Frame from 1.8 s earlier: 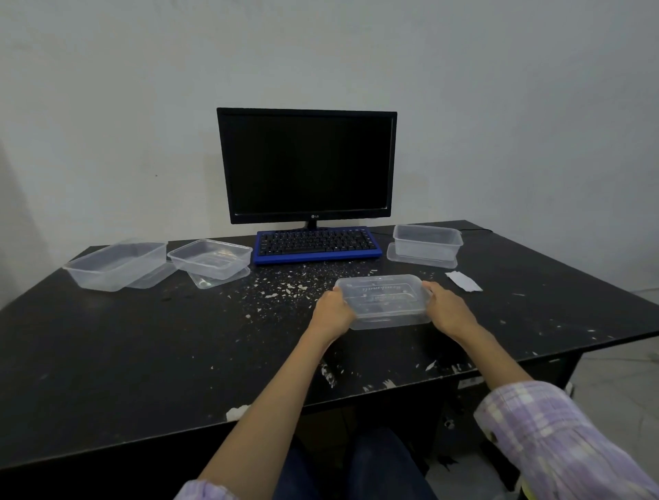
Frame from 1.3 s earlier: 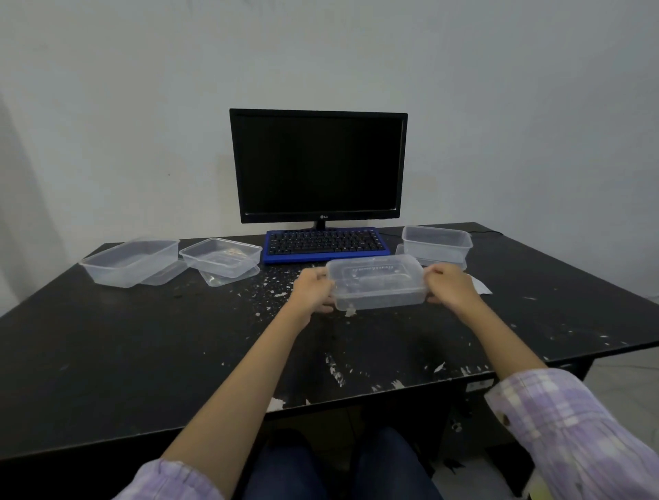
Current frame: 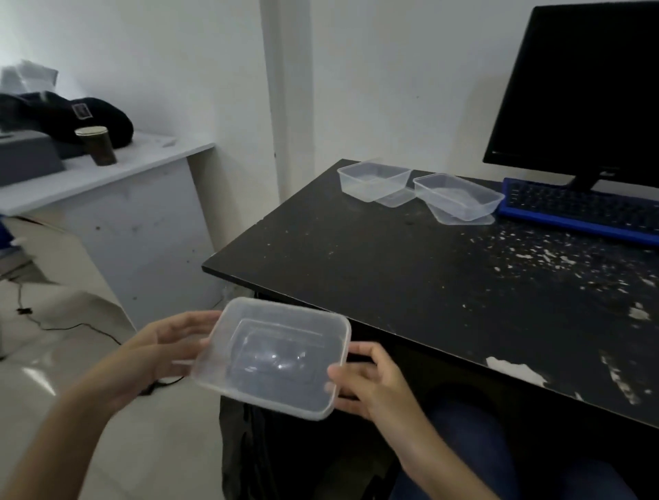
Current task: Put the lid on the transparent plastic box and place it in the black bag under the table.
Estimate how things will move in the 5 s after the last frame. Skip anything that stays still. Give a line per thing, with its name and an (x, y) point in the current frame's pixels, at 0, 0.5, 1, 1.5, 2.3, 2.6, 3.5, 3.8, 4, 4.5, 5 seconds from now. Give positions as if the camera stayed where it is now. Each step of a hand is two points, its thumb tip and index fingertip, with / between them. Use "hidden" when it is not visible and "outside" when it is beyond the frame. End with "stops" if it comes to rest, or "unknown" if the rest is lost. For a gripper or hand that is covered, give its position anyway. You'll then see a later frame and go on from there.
clear plastic box with lid: (274, 358) (318, 384) (315, 387) (287, 425) hidden hidden hidden hidden hidden hidden hidden
clear plastic box: (457, 196) (457, 196) (457, 196) (457, 196) (457, 196) (457, 196) (458, 193) (453, 194) (454, 195) (516, 201) (567, 253)
black bag: (263, 448) (263, 430) (265, 420) (262, 412) (272, 403) (278, 337) stops
left hand: (211, 350)/(227, 320) (252, 381)/(245, 381) (243, 406)/(241, 413) (237, 409)/(235, 423) (253, 396)/(251, 389) (285, 340)/(292, 338) (418, 182)/(423, 183) (421, 179)/(406, 175) (426, 182)/(412, 178) (474, 175)/(467, 179) (513, 225)/(514, 223)
right hand: (327, 370)/(336, 349) (359, 398)/(363, 381) (344, 396)/(352, 376) (291, 410)/(295, 394) (307, 401)/(299, 387) (320, 366)/(309, 352) (478, 207)/(479, 213) (476, 207)/(482, 212) (480, 215)/(482, 212) (575, 217)/(564, 226) outside/(637, 268)

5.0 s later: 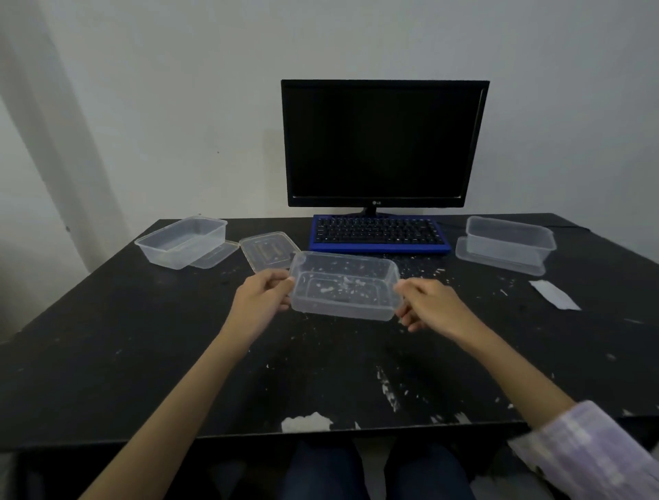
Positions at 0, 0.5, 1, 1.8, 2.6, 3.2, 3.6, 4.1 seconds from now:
clear plastic box: (344, 286) (288, 322) (291, 328) stops
clear plastic lid: (270, 252) (270, 252) (270, 252) (272, 246) (270, 247) (283, 311) (286, 315) (292, 317)
left hand: (290, 276)/(295, 272) (227, 320)/(232, 322) (232, 250)/(234, 260) (254, 239)/(245, 242) (238, 242)/(240, 243) (227, 319)/(231, 308) (230, 318)/(232, 309) (227, 330)/(235, 314)
right hand: (396, 281)/(388, 286) (339, 311)/(333, 326) (325, 255)/(320, 266) (301, 242)/(303, 240) (314, 253)/(302, 243) (328, 340)/(298, 332) (332, 304)/(327, 287) (339, 326)/(344, 296)

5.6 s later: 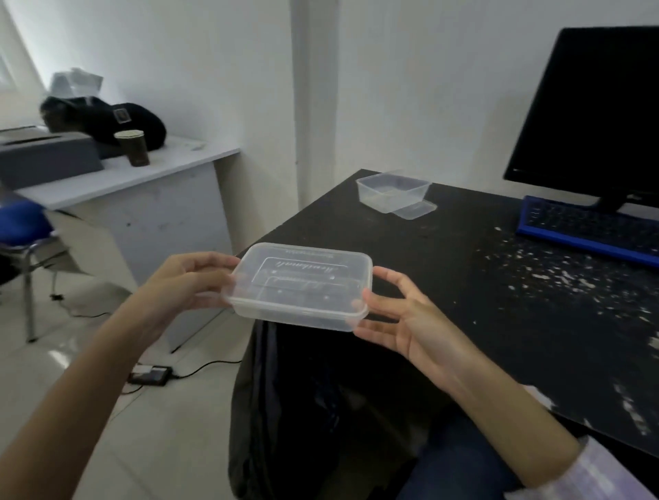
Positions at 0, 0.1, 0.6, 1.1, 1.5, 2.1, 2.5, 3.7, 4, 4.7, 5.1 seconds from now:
clear plastic box: (301, 292) (274, 311) (289, 380) (328, 382) (288, 398) hidden hidden hidden hidden hidden hidden
clear plastic lid: (301, 278) (274, 301) (288, 373) (327, 378) (286, 395) hidden hidden hidden hidden hidden hidden
clear plastic box: (392, 192) (392, 192) (392, 192) (392, 192) (392, 192) (392, 192) (392, 192) (393, 185) (407, 182) (433, 258) (435, 263)
black bag: (280, 412) (280, 412) (280, 412) (267, 414) (254, 397) (265, 380) stops
left hand: (234, 283)/(246, 268) (205, 308)/(222, 290) (221, 387)/(230, 382) (258, 392)/(254, 395) (242, 390)/(241, 393) (246, 353)/(251, 347) (293, 237)/(296, 237) (380, 175)/(366, 180) (388, 168)/(376, 170) (398, 225)/(387, 226) (383, 195)/(381, 202)
right hand: (359, 298)/(365, 270) (329, 324)/(338, 291) (330, 397)/(337, 366) (358, 393)/(363, 366) (294, 392)/(292, 386) (301, 370)/(292, 354) (348, 282)/(338, 270) (429, 172)/(428, 187) (454, 167)/(451, 179) (492, 242)/(488, 266) (492, 214)/(482, 225)

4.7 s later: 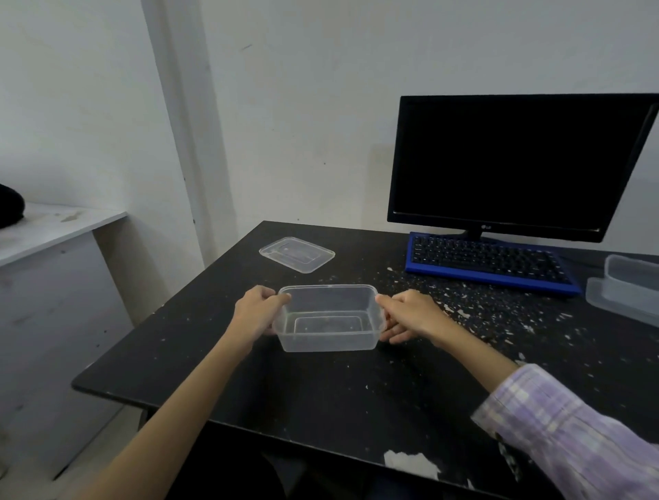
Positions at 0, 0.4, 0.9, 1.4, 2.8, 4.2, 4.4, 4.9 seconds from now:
clear plastic lid: (297, 254) (297, 254) (297, 250) (300, 240) (331, 305) stops
left hand: (286, 291)/(278, 291) (271, 258)/(271, 265) (265, 237)/(259, 242) (274, 222)/(274, 238) (276, 302)/(277, 296) (281, 315)/(277, 311) stops
right hand: (377, 294)/(378, 317) (377, 262)/(371, 273) (332, 255)/(332, 263) (338, 236)/(335, 243) (382, 300)/(382, 290) (381, 313)/(384, 307) (381, 313)/(384, 307) (381, 314)/(380, 313)

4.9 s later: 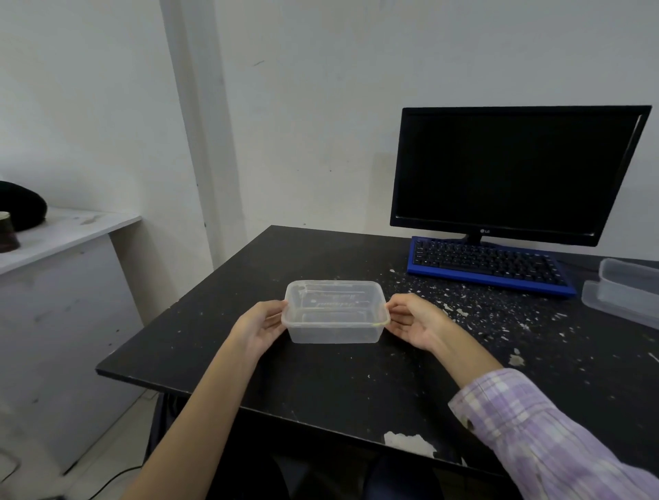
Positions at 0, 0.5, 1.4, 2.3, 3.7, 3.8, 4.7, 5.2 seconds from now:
clear plastic box: (335, 315) (302, 308) (172, 492) outside hidden hidden hidden hidden
clear plastic lid: (335, 303) (301, 295) (168, 477) (216, 489) hidden hidden hidden hidden
black bag: (170, 428) (170, 428) (170, 428) outside outside outside hidden hidden
left hand: (290, 309)/(287, 305) (249, 294)/(247, 295) (98, 498)/outside outside outside/(158, 483) (174, 479)/(172, 461) (456, 330)/(458, 327) (585, 276)/(584, 278)
right hand: (382, 309)/(382, 309) (356, 297)/(351, 303) (230, 460)/(229, 474) (255, 472)/(254, 485) (218, 478)/(212, 461) (220, 469)/(212, 452) (526, 358)/(517, 348) outside

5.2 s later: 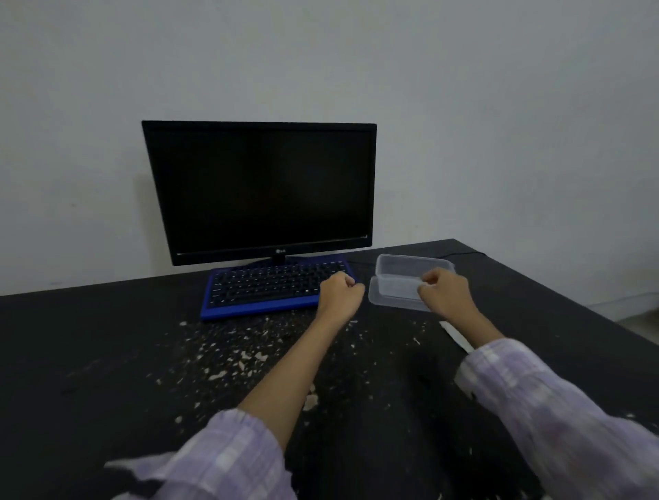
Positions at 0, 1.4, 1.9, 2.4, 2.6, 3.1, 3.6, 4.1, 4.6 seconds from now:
clear plastic box: (410, 276) (301, 332) (230, 388) (195, 403) (182, 387) stops
clear plastic lid: (399, 295) (399, 295) (399, 295) (399, 295) (399, 295) (399, 295) (411, 293) (412, 284) (368, 255)
left hand: (359, 285)/(359, 287) (235, 330)/(242, 325) (152, 403)/(160, 385) (102, 412)/(106, 390) (133, 353)/(141, 334) (349, 282)/(351, 292) (379, 271)/(370, 274) (385, 262)/(373, 261) (316, 231)/(317, 237)
right hand: (422, 288)/(423, 281) (352, 326)/(353, 310) (291, 383)/(294, 358) (260, 388)/(266, 363) (295, 363)/(293, 347) (420, 293)/(416, 299) (445, 286)/(452, 296) (448, 277)/(449, 286) (417, 235)/(415, 246)

